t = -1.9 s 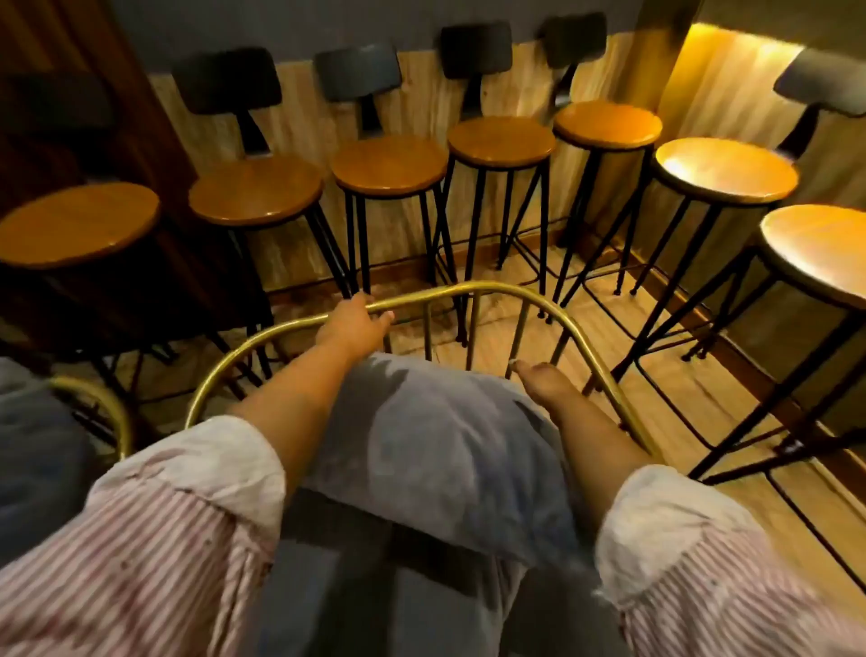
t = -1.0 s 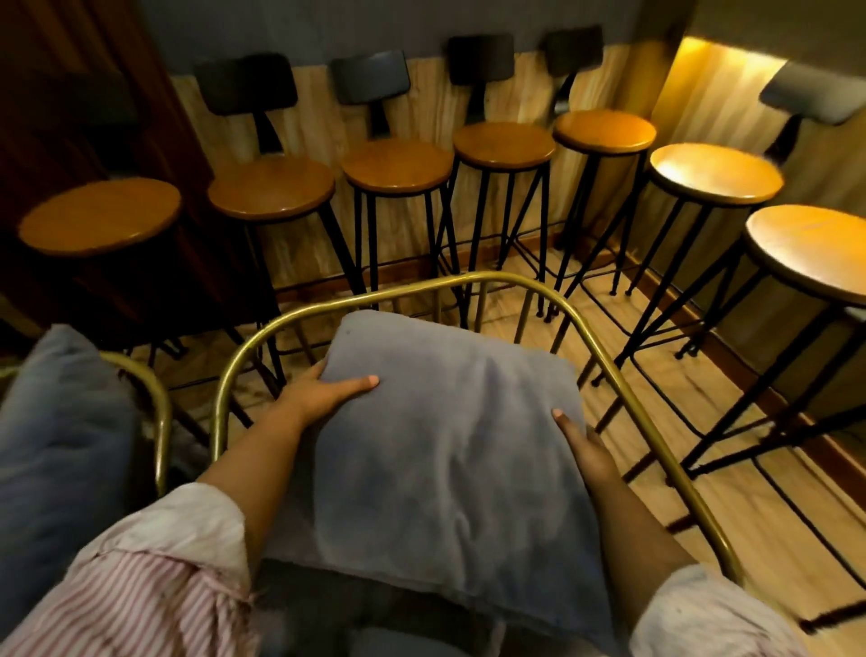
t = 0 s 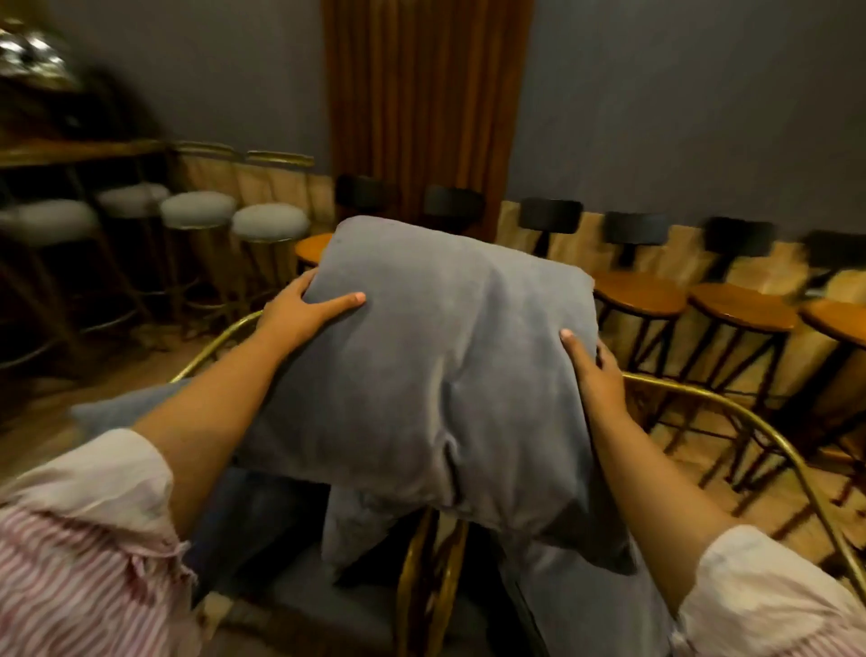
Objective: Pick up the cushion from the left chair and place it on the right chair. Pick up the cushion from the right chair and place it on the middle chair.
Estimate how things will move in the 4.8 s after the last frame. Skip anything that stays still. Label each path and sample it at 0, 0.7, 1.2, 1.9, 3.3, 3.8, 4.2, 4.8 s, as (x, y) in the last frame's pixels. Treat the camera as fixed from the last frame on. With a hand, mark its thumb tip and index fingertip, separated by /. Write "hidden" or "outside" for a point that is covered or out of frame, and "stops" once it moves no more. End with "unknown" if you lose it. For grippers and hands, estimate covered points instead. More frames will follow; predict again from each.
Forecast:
grey velvet cushion: (440, 379) (251, 398) (264, 427) (255, 406) stops
grey velvet cushion: (582, 603) (582, 603) (582, 603) (582, 603) (606, 538) (664, 549) (668, 561) (523, 476)
left hand: (364, 288)/(326, 265) (156, 331)/(120, 310) (190, 376)/(154, 351) (475, 410)/(468, 399) (580, 450)/(539, 438) (582, 514)/(542, 494) (585, 549)/(546, 521) (587, 536)/(558, 516)
right hand: (565, 326)/(582, 327) (297, 337)/(325, 334) (293, 391)/(328, 384) (551, 436)/(550, 437) (676, 554)/(687, 590) (721, 540)/(741, 535) (731, 552)/(747, 554) (661, 548)/(677, 551)

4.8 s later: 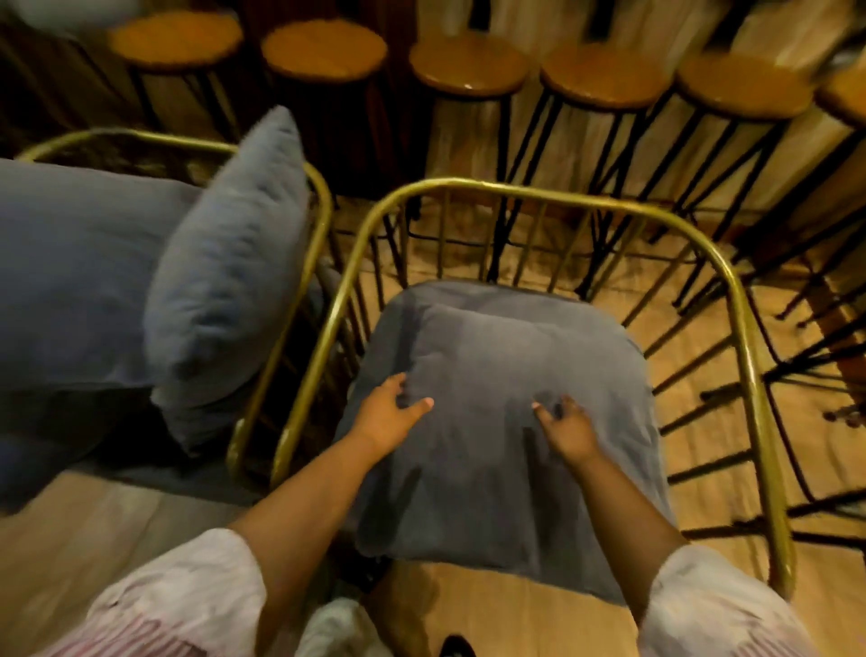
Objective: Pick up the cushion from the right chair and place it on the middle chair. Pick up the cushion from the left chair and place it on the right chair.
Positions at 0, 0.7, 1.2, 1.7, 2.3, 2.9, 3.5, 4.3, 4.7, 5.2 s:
grey velvet cushion: (74, 271) (74, 271) (84, 308) (103, 312) outside (151, 272) (520, 304) (569, 189) (566, 208) (560, 192)
left hand: (429, 404)/(408, 381) outside outside outside outside outside (358, 48)/(348, 114) (491, 186)/(450, 161) (485, 200)/(456, 184) (468, 205)/(440, 193)
right hand: (533, 404)/(559, 401) outside (44, 197)/(114, 212) (68, 209)/(150, 238) outside outside/(221, 250) (817, 280)/(846, 314) (711, 139)/(689, 176) (670, 202)/(684, 221) (659, 198)/(677, 202)

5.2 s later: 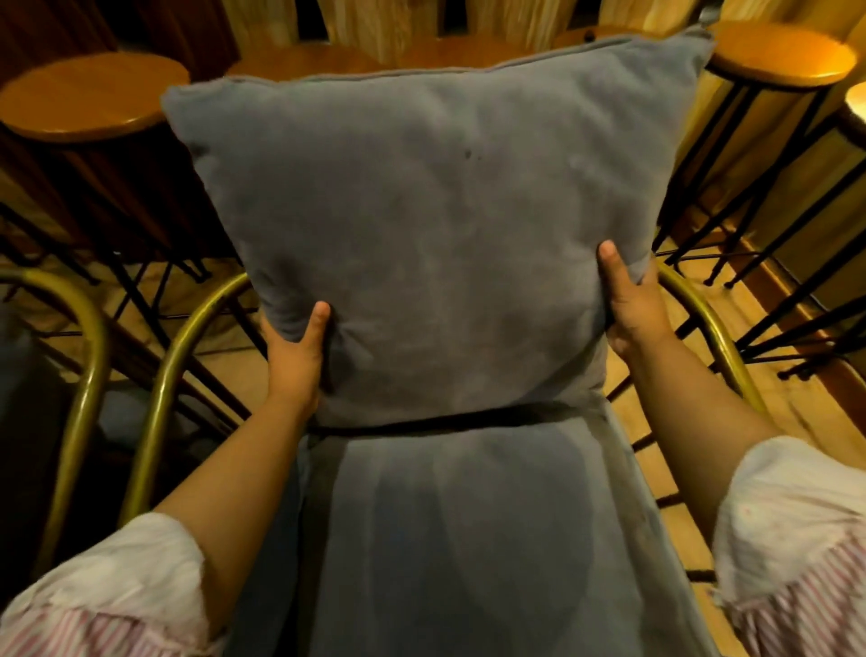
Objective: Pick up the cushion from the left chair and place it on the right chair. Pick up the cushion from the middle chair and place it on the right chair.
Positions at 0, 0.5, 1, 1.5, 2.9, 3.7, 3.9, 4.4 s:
grey velvet cushion: (453, 244) (457, 294) stops
grey velvet cushion: (24, 420) (24, 420) (24, 420) (24, 420) (24, 420) outside outside outside
left hand: (318, 303)/(273, 289) (348, 335)/(292, 324) (70, 621)/(61, 503) unknown
right hand: (596, 242)/(613, 231) (574, 313)/(597, 311) (419, 420)/(434, 386) unknown

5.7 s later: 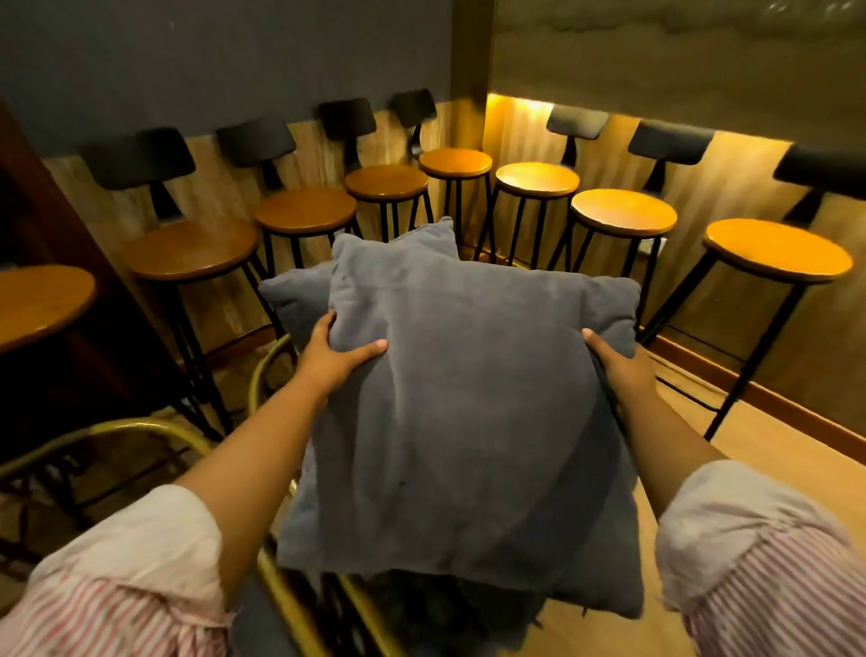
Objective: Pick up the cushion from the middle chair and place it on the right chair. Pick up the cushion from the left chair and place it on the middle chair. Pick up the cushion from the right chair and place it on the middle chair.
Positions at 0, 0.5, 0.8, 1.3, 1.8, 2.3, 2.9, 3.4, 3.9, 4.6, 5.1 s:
grey velvet cushion: (474, 420) (484, 424) (485, 418) (373, 504) stops
left hand: (386, 337)/(336, 309) (455, 386)/(415, 350) (448, 398)/(411, 369) outside/(107, 606) unknown
right hand: (584, 326)/(598, 340) (536, 366)/(571, 360) (528, 383)/(559, 366) (252, 642)/(274, 591) outside outside outside outside outside outside (280, 609)/(292, 617)

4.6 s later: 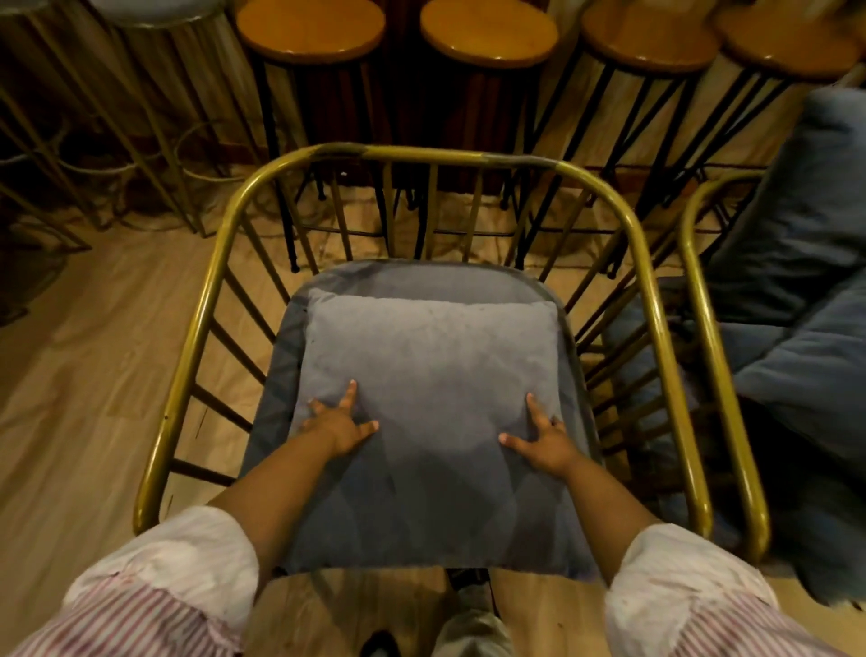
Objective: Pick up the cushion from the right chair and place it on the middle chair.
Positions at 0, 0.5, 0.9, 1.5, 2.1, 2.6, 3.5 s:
grey velvet cushion: (819, 393) (819, 393) (819, 393) outside outside (584, 300) (444, 167)
grey velvet cushion: (433, 433) (399, 329) stops
left hand: (379, 419)/(348, 378) (702, 365)/(664, 313) outside outside outside (469, 161)/(399, 216) (358, 157)/(320, 167)
right hand: (498, 434)/(532, 397) outside/(840, 409) outside outside outside outside/(848, 301) (529, 160)/(561, 164)

